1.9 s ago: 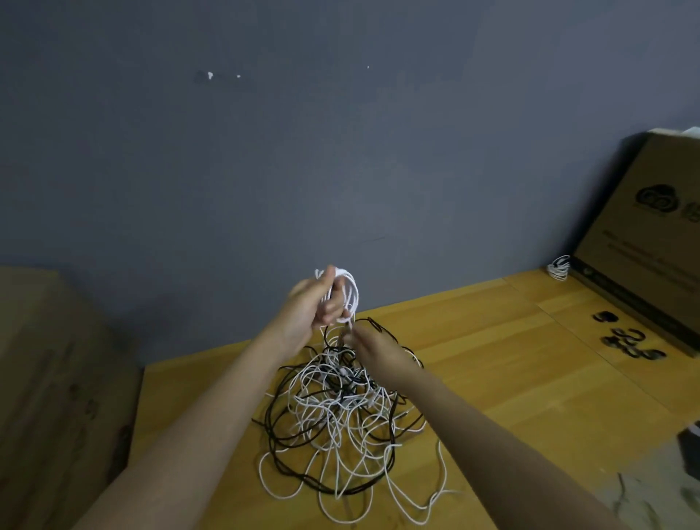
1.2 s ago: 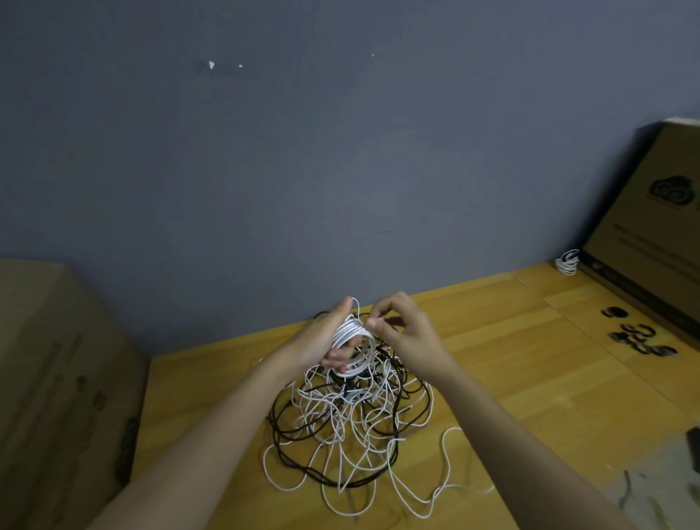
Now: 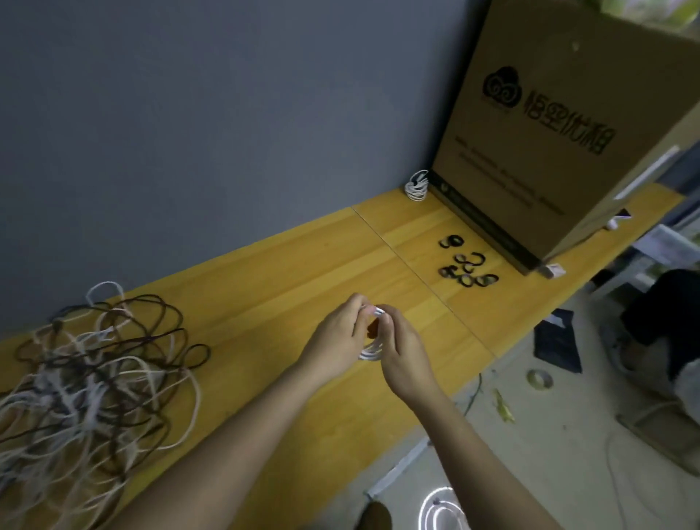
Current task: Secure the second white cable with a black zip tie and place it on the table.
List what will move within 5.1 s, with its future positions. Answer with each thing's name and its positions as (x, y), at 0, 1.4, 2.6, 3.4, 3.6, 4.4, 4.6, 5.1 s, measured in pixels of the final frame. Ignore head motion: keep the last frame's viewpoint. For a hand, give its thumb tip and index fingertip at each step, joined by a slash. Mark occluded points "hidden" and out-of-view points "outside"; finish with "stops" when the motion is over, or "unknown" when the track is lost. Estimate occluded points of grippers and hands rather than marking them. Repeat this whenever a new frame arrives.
white cable: (373, 332) (473, 238) (459, 206) (449, 208) (455, 204) (459, 198) (460, 195) (453, 191)
black cable tie: hidden (447, 243) (439, 183) (444, 184) (446, 180) (451, 170) (450, 167) (444, 168)
left hand: (370, 304)/(371, 316) (442, 236)/(437, 242) (433, 176)/(436, 176) (436, 188)/(441, 185) (439, 184)/(446, 180) (448, 177)/(450, 175) (446, 173)/(452, 173) (437, 170)/(446, 175)
right hand: (380, 312)/(363, 307) (475, 223)/(471, 230) (451, 180)/(459, 196) (459, 182)/(442, 180) (458, 183)/(451, 180) (460, 170)/(450, 163) (459, 168)/(461, 170) (452, 169)/(442, 168)

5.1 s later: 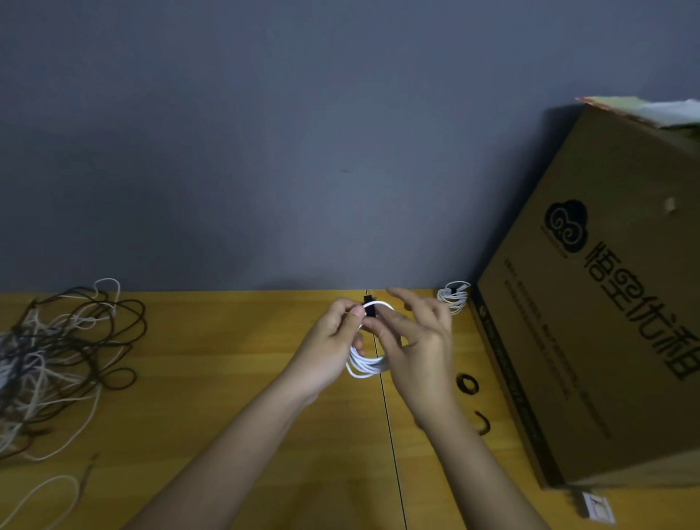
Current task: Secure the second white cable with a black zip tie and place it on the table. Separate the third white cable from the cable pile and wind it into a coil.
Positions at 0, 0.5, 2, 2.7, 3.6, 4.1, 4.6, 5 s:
white cable: (369, 342) (365, 345) (376, 341) (380, 330) (412, 325) (423, 317) (453, 326) (458, 319)
black cable tie: (370, 307) (369, 315) (382, 307) (387, 306) (418, 300) (427, 293) (456, 308) (458, 304)
left hand: (362, 306)/(371, 316) (358, 308)/(371, 309) (372, 302)/(383, 295) (382, 305)/(391, 288) (396, 344)/(408, 316) (424, 302)/(420, 308) (414, 306)/(410, 304) (407, 305)/(404, 302)
right hand: (371, 314)/(371, 306) (372, 321)/(373, 315) (392, 308)/(384, 305) (389, 299)/(391, 299) (412, 305)/(407, 307) (433, 310)/(423, 308) (457, 318)/(467, 316) (453, 334)/(454, 326)

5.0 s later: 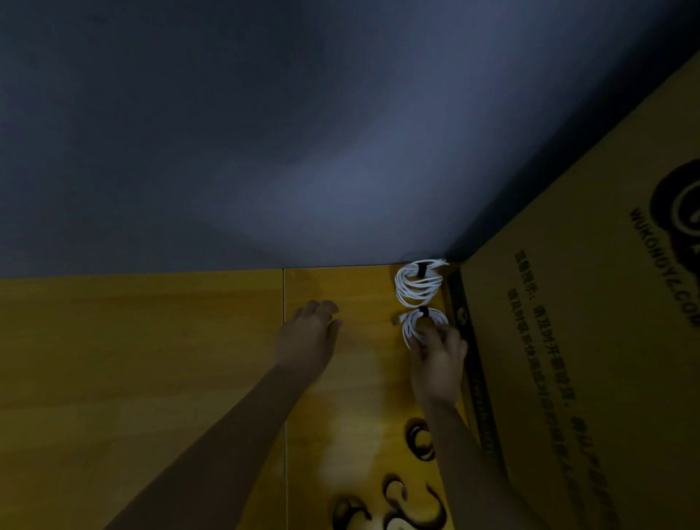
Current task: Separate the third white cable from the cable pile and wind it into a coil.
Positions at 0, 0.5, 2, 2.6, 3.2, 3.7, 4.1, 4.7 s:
black cable tie: (423, 311) (407, 333) hidden hidden hidden hidden hidden hidden
left hand: (336, 313)/(335, 302) (151, 373)/(143, 365) outside outside outside unknown
right hand: (411, 347)/(416, 333) (293, 370)/(296, 349) outside outside outside unknown

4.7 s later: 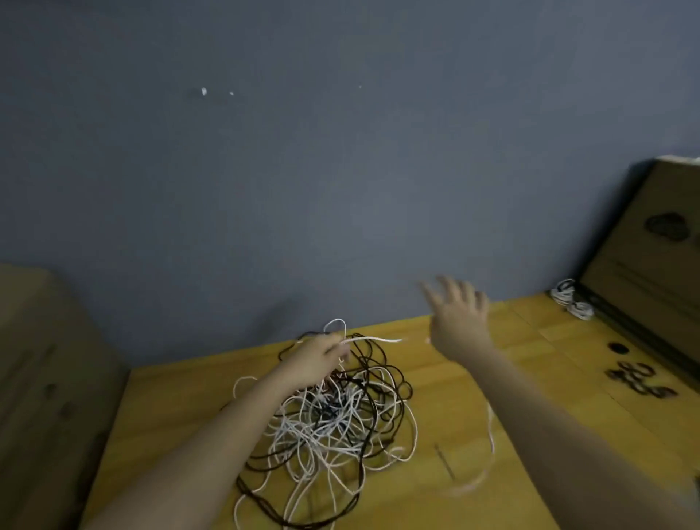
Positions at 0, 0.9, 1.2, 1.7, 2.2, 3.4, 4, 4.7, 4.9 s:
white cable: (372, 339) (403, 172) (397, 129) (396, 169) (382, 228) (324, 303) (358, 307) (341, 328) (338, 307)
left hand: (346, 342)/(345, 364) (363, 265)/(371, 280) (387, 152)/(381, 168) (344, 303)/(348, 321) (339, 216)/(344, 221) (319, 234)/(340, 240) (352, 296)/(367, 318) (340, 321)/(345, 353) (329, 298)/(342, 325)
right hand: (436, 317)/(421, 280) (449, 207)/(447, 187) (395, 162)/(386, 151) (448, 103)/(429, 109) (441, 234)/(449, 179) (333, 341)/(335, 331) (366, 278)/(364, 285) (359, 307)/(358, 309) (345, 326)/(343, 345)

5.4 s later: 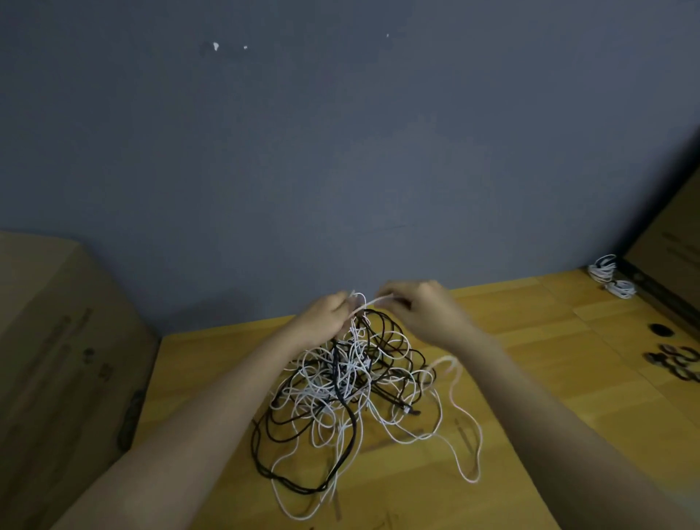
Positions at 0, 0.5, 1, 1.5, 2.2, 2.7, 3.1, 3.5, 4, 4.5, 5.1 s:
white cable: (362, 307) (343, 240) (379, 297) (357, 240) (359, 174) (386, 101) (427, 101) (356, 119) (412, 118) outside (360, 122)
left hand: (359, 294)/(360, 312) (351, 236)/(359, 244) (379, 282)/(371, 323) (375, 240)/(377, 250) (373, 156)/(374, 172) (402, 103)/(386, 129) (438, 37)/(444, 90) (374, 122)/(372, 133) (424, 75)/(407, 114) outside (324, 37)/(342, 101)
right hand: (375, 299)/(373, 300) (346, 350)/(345, 350) (386, 273)/(381, 292) (356, 328)/(363, 323) (358, 269)/(350, 278) (434, 113)/(426, 121) (428, 105)/(405, 130) (363, 258)/(362, 264) (428, 116)/(423, 145) (468, 52)/(452, 89) (366, 196)/(371, 229)

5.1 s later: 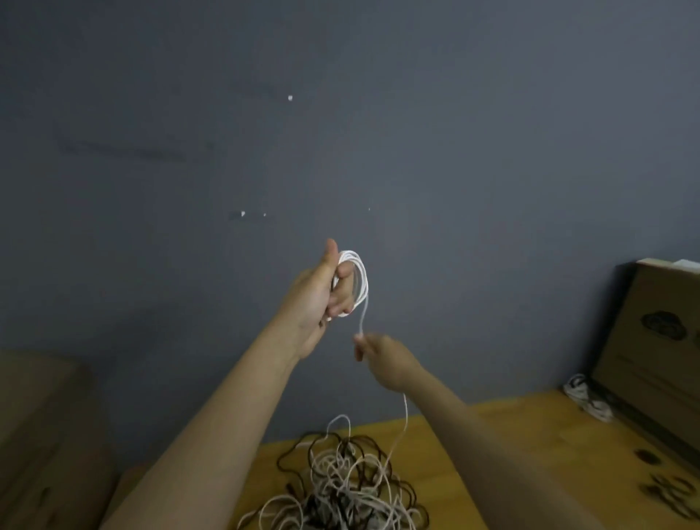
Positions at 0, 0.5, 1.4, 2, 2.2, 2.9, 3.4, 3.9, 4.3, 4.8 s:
white cable: (352, 281) (358, 380) (346, 431) (349, 327) (356, 251) (323, 313) (328, 465) (312, 405) (352, 453) (358, 342)
left hand: (332, 239)/(342, 277) (366, 362)/(366, 397) (361, 431)/(350, 444) (347, 303)/(342, 333) (351, 242)/(345, 271) (332, 297)/(336, 318) (339, 442)/(330, 479) (324, 400)/(330, 417) (359, 445)/(345, 477) (351, 316)/(354, 346)
right hand: (355, 330)/(359, 358) (365, 389)/(373, 389) (368, 455)/(359, 462) (398, 341)/(391, 364) (430, 220)/(412, 235) (323, 391)/(330, 395) (360, 423)/(358, 428) (315, 485)/(303, 499) (361, 442)/(361, 451) (393, 387)/(385, 403)

